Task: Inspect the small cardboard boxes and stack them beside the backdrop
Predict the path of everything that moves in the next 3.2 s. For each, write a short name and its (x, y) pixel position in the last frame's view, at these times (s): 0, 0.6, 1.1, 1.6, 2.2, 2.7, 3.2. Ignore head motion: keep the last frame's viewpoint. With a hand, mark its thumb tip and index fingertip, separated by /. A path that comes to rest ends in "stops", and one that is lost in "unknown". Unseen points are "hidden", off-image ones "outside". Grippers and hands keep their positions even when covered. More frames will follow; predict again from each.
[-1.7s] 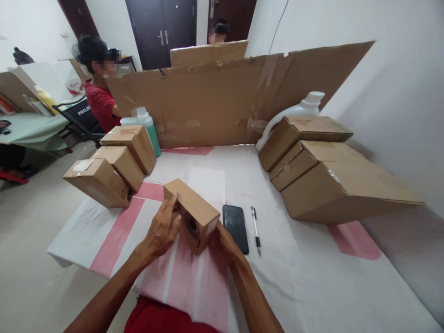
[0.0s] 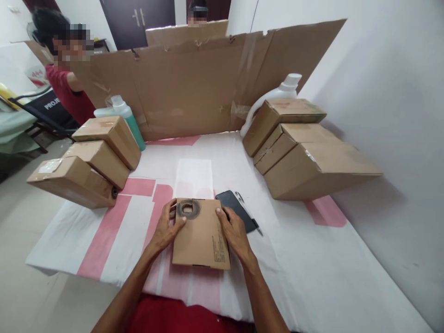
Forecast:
clear pen with black grip: (248, 213) (248, 213) (246, 206) (247, 217) (209, 208) (230, 200) (255, 216)
left hand: (185, 217)/(177, 200) (186, 205)/(183, 194) (186, 205)/(184, 195) (186, 206)/(184, 196) (191, 225)/(179, 197) stops
right hand: (218, 208)/(215, 207) (191, 204)/(195, 202) (256, 211)/(254, 214) (250, 222)/(255, 229) (194, 203)/(193, 204) (215, 195)/(216, 201) (256, 217)/(257, 223)

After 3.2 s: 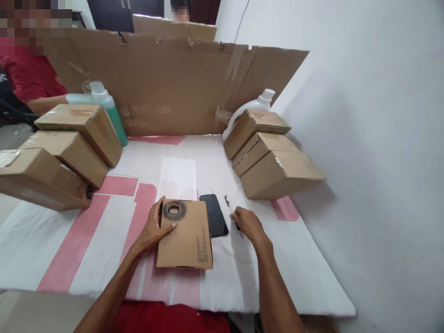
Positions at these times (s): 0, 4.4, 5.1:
flat cardboard box with dark ring and print: (185, 234) (118, 254) (8, 219)
left hand: (174, 222)/(163, 197) (76, 284)/(86, 246) unknown
right hand: (233, 214)/(235, 220) (158, 272)/(162, 239) (42, 243)/(51, 214)

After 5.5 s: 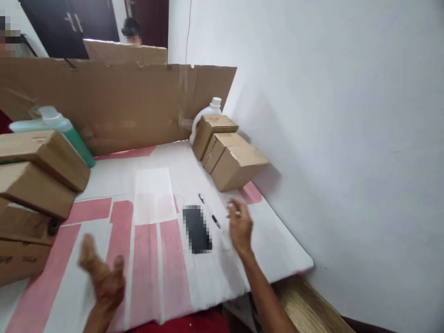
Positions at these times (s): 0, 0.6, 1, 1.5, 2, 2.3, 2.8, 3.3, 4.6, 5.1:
taped cardboard box with blackened corner hole: (237, 168) (240, 168) (153, 207) (125, 201) (133, 203) (145, 202) (163, 237) (148, 240) (168, 237) (161, 233)
clear pen with black grip: (209, 210) (209, 210) (209, 210) (209, 210) (209, 210) (209, 210) (209, 210) (209, 210) (200, 209) (230, 190)
left hand: (137, 246)/(107, 227) (242, 192)/(226, 172) (167, 263)/(166, 240) (125, 230)/(108, 204) (112, 229)/(109, 200) (115, 210)/(114, 191) (147, 225)/(140, 201) (142, 212)/(138, 194) (159, 232)/(143, 196) (151, 233)/(134, 198)
right hand: (230, 206)/(229, 202) (262, 180)/(247, 176) (173, 190)/(158, 194) (155, 202)/(149, 204) (167, 205)/(158, 203) (165, 206)/(167, 203) (156, 215)/(165, 193) (148, 209)/(153, 197) (167, 215)/(165, 220) (195, 184)/(197, 188)

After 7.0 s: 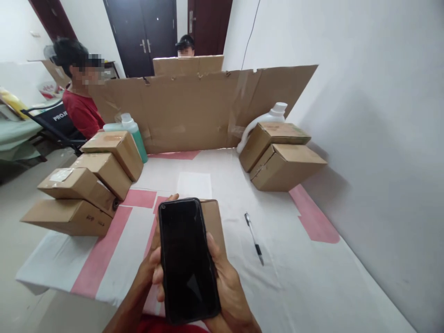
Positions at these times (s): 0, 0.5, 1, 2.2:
black smartphone: (188, 260) (197, 257) (258, 234) (238, 240)
right hand: (202, 230)/(161, 260) (217, 230)/(173, 238) (280, 223)/(248, 217) (206, 236)/(203, 221)

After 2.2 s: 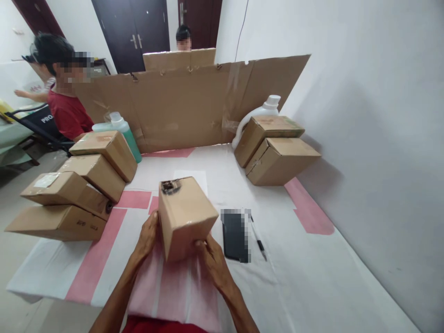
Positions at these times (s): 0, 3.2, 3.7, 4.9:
taped cardboard box with blackened corner hole: (186, 217) hidden (31, 258) (31, 258)
glossy taped cardboard box with torn hole: (279, 161) (275, 165) (182, 185) (186, 209)
left hand: (157, 215)/(164, 211) (258, 184)/(245, 167) (203, 227)/(201, 202) unknown
right hand: (200, 236)/(197, 221) (265, 187)/(263, 180) (203, 193)/(197, 200) (205, 218)/(211, 218)

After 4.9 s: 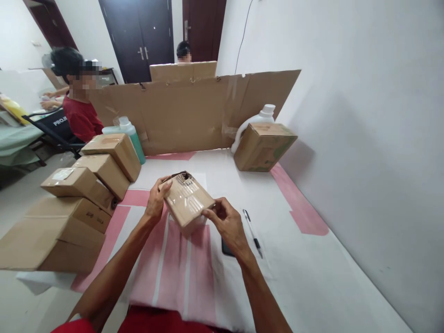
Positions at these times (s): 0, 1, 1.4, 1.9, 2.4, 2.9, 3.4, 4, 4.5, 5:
glossy taped cardboard box with torn hole: (188, 199) (198, 251) (197, 246) (198, 246) (197, 249) (197, 249) (200, 249) (195, 253) (183, 256) (181, 256)
black smartphone: (228, 246) (228, 246) (228, 246) (228, 246) (228, 246) (228, 246) (228, 246) (235, 233) (223, 278) (214, 276)
clear pen with black grip: (253, 232) (253, 232) (251, 225) (279, 229) (250, 235) (290, 216) (254, 224) (252, 230) stops
right hand: (204, 209)/(210, 211) (212, 224)/(204, 211) (251, 231)/(258, 236) (260, 222)/(258, 223) (222, 232)/(219, 232) (265, 223)/(268, 230) (245, 236)/(251, 237) (231, 232)/(230, 231) (250, 250)/(199, 268) (233, 249)/(193, 259)

